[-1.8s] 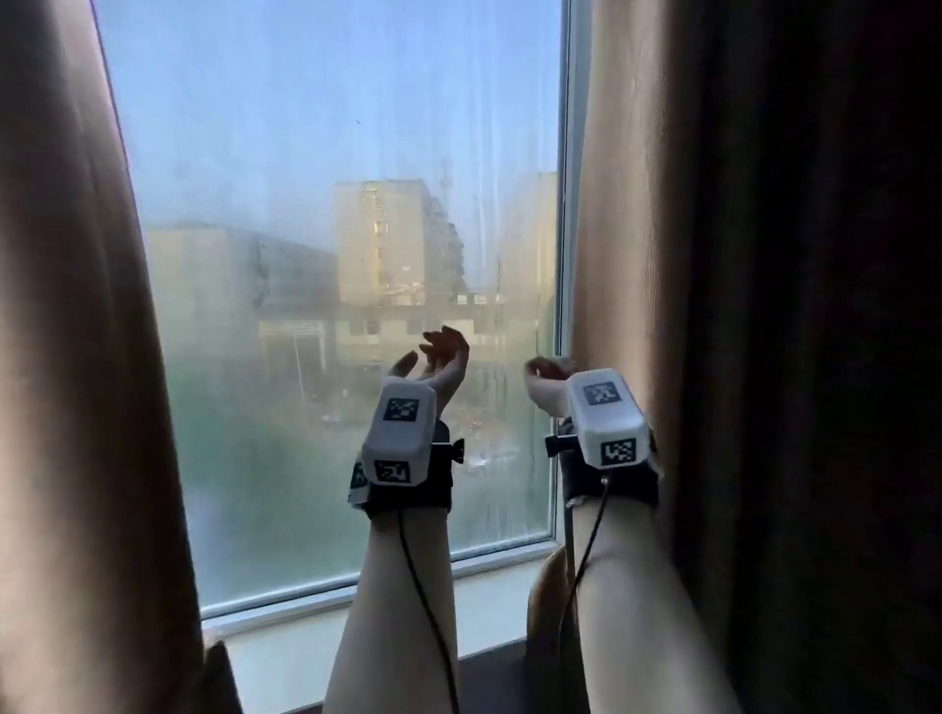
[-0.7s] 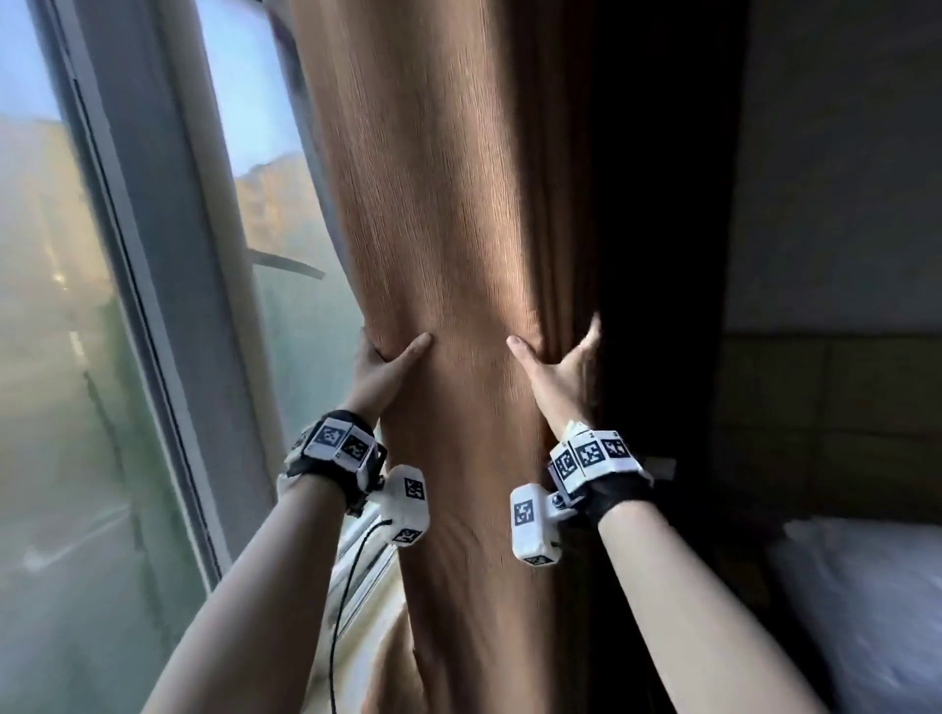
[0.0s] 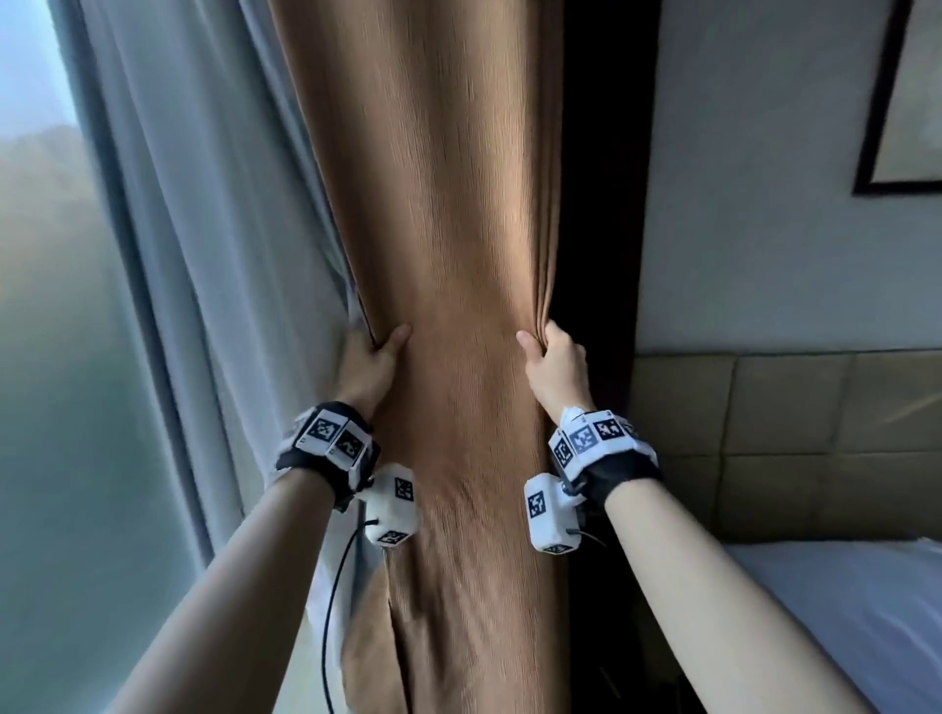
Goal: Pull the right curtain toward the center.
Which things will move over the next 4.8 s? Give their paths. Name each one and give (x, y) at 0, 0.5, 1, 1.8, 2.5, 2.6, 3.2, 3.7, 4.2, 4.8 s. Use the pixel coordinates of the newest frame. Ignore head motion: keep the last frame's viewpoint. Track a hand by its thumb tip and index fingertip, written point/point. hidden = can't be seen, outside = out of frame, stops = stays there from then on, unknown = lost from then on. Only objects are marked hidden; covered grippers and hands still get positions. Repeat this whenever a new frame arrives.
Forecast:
brown curtain with grey lining: (464, 324) (477, 302) (480, 295) (467, 304) (497, 297) (506, 290) (542, 323) (543, 323) (644, 319) (606, 342)
white sheer curtain: (250, 280) (308, 287) (338, 277) (348, 322) (322, 314) (326, 306) (310, 342) (380, 363) (454, 353) (438, 377)
left hand: (407, 318)/(385, 301) (436, 288)/(424, 282) (443, 278)/(435, 272) (472, 410)/(421, 367) (365, 432)/(379, 395) (369, 428)/(368, 379) (344, 450)/(353, 464) (515, 497)/(532, 516) (498, 425)/(463, 416) (396, 437)/(385, 484)
right hand: (522, 333)/(534, 352) (510, 295)/(518, 299) (506, 288)/(513, 288) (453, 373)/(463, 320) (481, 423)/(475, 401) (478, 425)/(478, 406) (533, 459)/(512, 430) (499, 432)/(496, 475) (630, 457)/(611, 455) (618, 473)/(597, 458)

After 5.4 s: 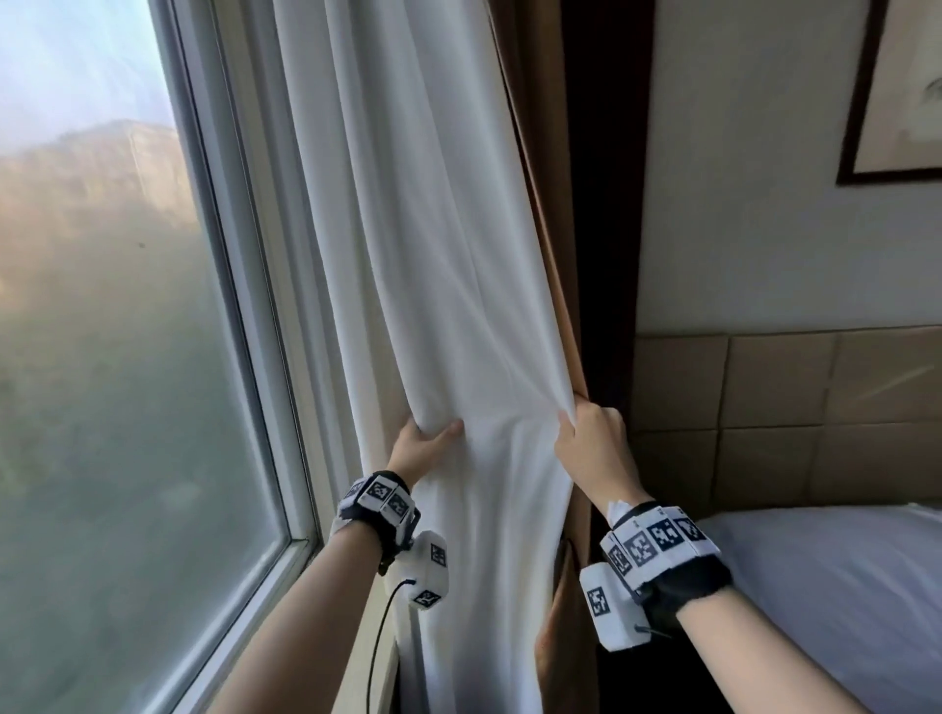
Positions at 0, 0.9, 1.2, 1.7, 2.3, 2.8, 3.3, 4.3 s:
brown curtain with grey lining: (567, 317) (568, 331) (561, 320) (570, 331) (575, 347) (574, 348) (569, 350) (615, 301)
white sheer curtain: (449, 353) (456, 368) (450, 360) (458, 369) (487, 370) (481, 387) (466, 381) (501, 363)
left hand: (465, 420)/(443, 418) (431, 436)/(436, 439) (551, 459)/(544, 441) (463, 414)/(464, 407) (498, 387)/(498, 395) (423, 393)/(422, 405) (505, 441)/(497, 448) (485, 415)/(453, 399)
right hand: (572, 418)/(559, 424) (566, 431)/(551, 387) (534, 435)/(529, 404) (560, 427)/(550, 422) (552, 417)/(550, 412) (563, 416)/(554, 407) (547, 425)/(546, 416) (605, 406)/(605, 409)

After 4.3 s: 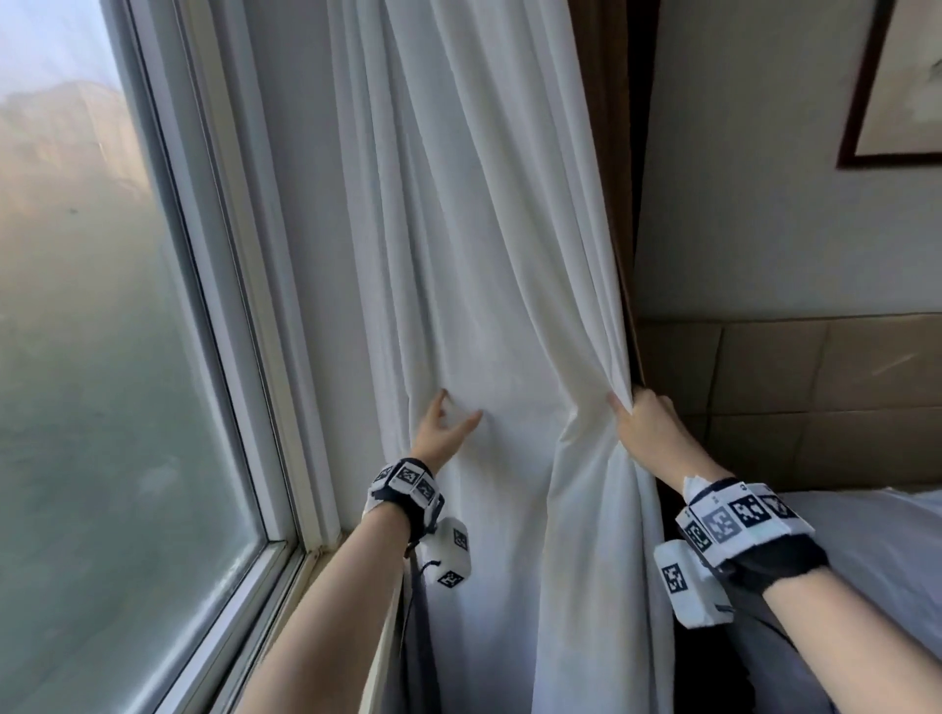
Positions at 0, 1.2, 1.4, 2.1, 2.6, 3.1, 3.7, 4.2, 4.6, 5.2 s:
brown curtain with grey lining: (627, 287) (592, 324) (579, 328) (592, 320) (614, 315) (595, 326) (579, 327) (601, 309) (617, 317) (594, 314)
white sheer curtain: (500, 353) (472, 361) (465, 359) (480, 365) (536, 356) (479, 361) (493, 357) (524, 339) (542, 343) (526, 326)
left hand: (481, 409)/(445, 391) (499, 453)/(493, 450) (543, 460)/(538, 461) (446, 392)/(418, 391) (513, 409)/(509, 424) (477, 437)/(465, 446) (544, 485)/(552, 462) (437, 418)/(405, 400) (420, 413)/(420, 418) (527, 443)/(529, 448)
right hand: (614, 402)/(612, 405) (562, 418)/(565, 412) (535, 427)/(533, 413) (555, 413)/(560, 422) (574, 399)/(578, 408) (562, 423)/(564, 413) (491, 422)/(536, 429) (576, 427)/(573, 421) (587, 417)/(587, 409) (550, 429)/(557, 414)

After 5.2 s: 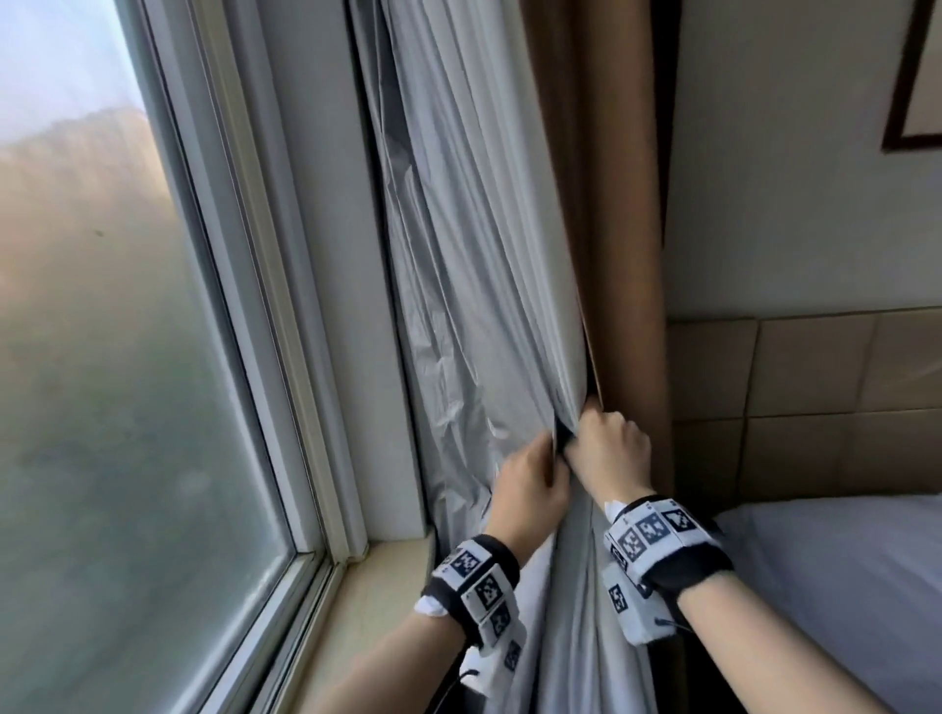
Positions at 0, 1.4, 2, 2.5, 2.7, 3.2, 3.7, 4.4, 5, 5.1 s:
brown curtain with grey lining: (626, 317) (616, 340) (604, 343) (605, 350) (613, 340) (690, 315) (700, 305) (658, 342) (610, 358) (598, 361)
white sheer curtain: (552, 331) (550, 346) (528, 349) (529, 357) (543, 348) (625, 322) (638, 317) (589, 345) (543, 357) (531, 361)
left hand: (557, 454)/(559, 461) (397, 429)/(406, 441) (532, 482)/(529, 476) (558, 558)/(562, 551) (502, 533)/(517, 527) (483, 399)/(436, 394) (483, 393)/(482, 391) (418, 430)/(410, 446) (577, 494)/(578, 470) (571, 493)/(572, 475)
right hand: (581, 439)/(588, 423) (580, 430)/(583, 425) (556, 448)/(563, 438) (549, 449)/(563, 441) (584, 449)/(584, 440) (666, 438)/(664, 424) (683, 434)/(670, 402) (625, 439)/(624, 409) (559, 434)/(569, 444) (519, 429)/(551, 449)

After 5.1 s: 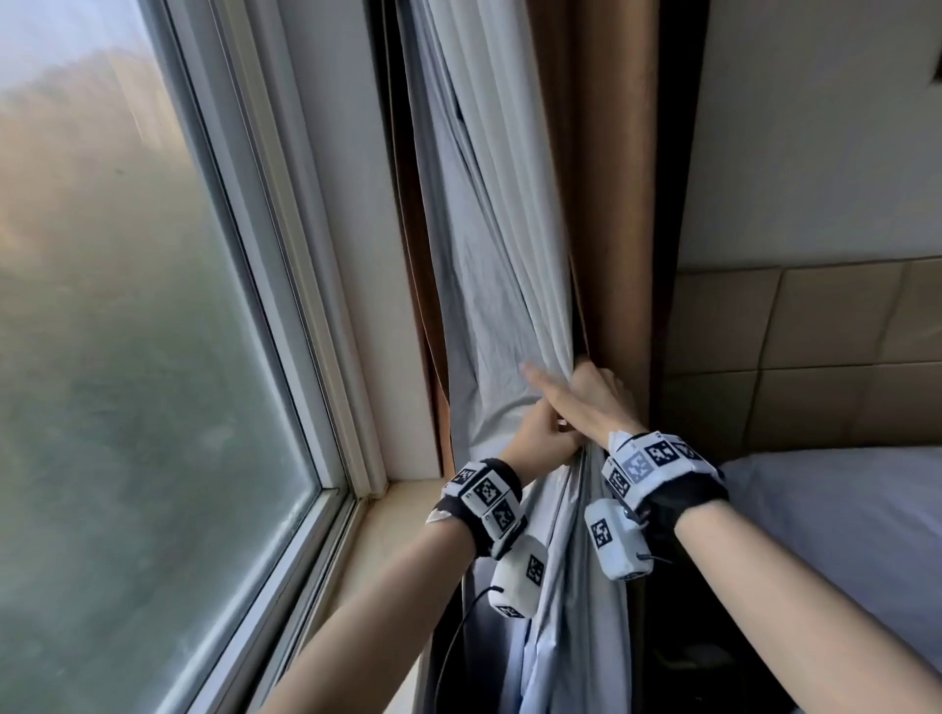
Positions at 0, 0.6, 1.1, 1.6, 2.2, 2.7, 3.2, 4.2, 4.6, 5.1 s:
brown curtain with grey lining: (615, 302) (617, 299) (614, 315) (619, 316) (590, 344) (569, 353) (582, 352) (575, 344) (577, 335) (580, 347)
white sheer curtain: (548, 302) (555, 305) (552, 314) (548, 309) (529, 322) (512, 331) (529, 326) (511, 312) (506, 307) (497, 308)
left hand: (584, 430)/(585, 413) (476, 377)/(457, 378) (433, 412)/(435, 406) (463, 442)/(463, 456) (560, 481)/(550, 470) (536, 567)/(529, 558) (491, 645)/(487, 632) (554, 364)/(518, 337) (531, 372)/(473, 306) (511, 378)/(526, 372)
right hand: (534, 368)/(565, 389) (562, 369)/(582, 378) (577, 376)/(579, 370) (585, 393)/(577, 375) (558, 406)/(555, 380) (538, 408)/(537, 388) (565, 402)/(552, 376) (540, 408)/(535, 409) (528, 413)/(528, 399) (560, 435)/(532, 410)

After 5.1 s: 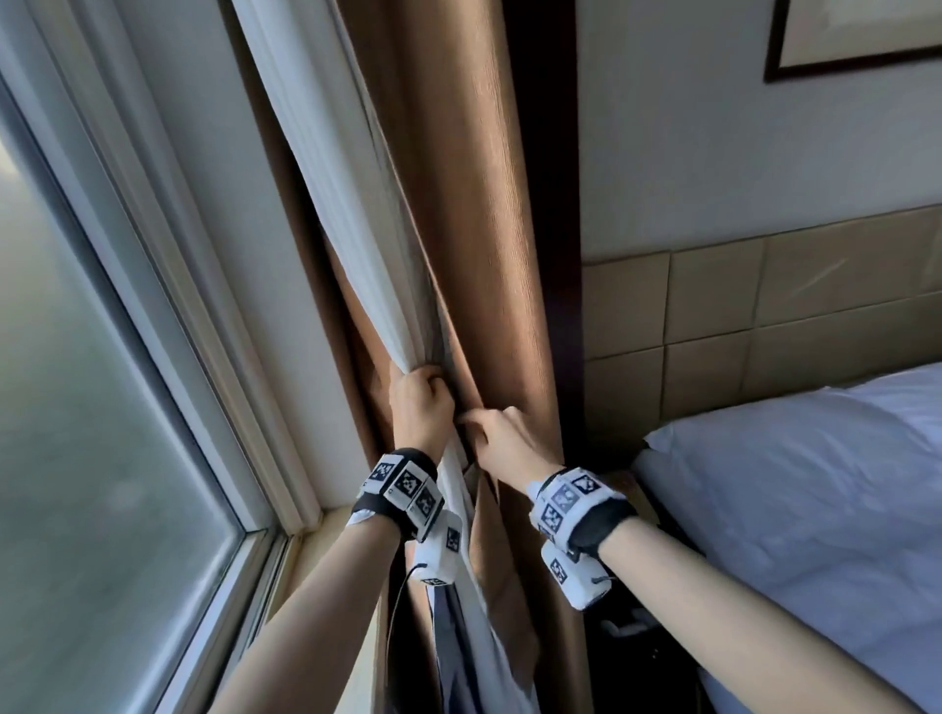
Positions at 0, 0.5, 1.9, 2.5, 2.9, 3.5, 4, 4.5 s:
brown curtain with grey lining: (493, 346) (481, 339) (472, 328) (468, 339) (464, 337) (457, 337) (456, 353) (451, 350)
white sheer curtain: (406, 317) (391, 304) (378, 301) (373, 305) (372, 304) (350, 302) (359, 313) (355, 318)
left hand: (429, 385)/(444, 377) (436, 367)/(437, 384) (427, 396)/(425, 390) (414, 396)/(416, 390) (415, 399)/(416, 391) (400, 400)/(394, 393) (394, 402)/(393, 397) (401, 406)/(402, 399)
right hand: (484, 434)/(455, 414) (468, 478)/(478, 445) (468, 526)/(479, 513) (473, 508)/(483, 485) (457, 485)/(493, 504) (506, 577)/(525, 528) (517, 438)/(523, 413) (438, 454)/(434, 411)

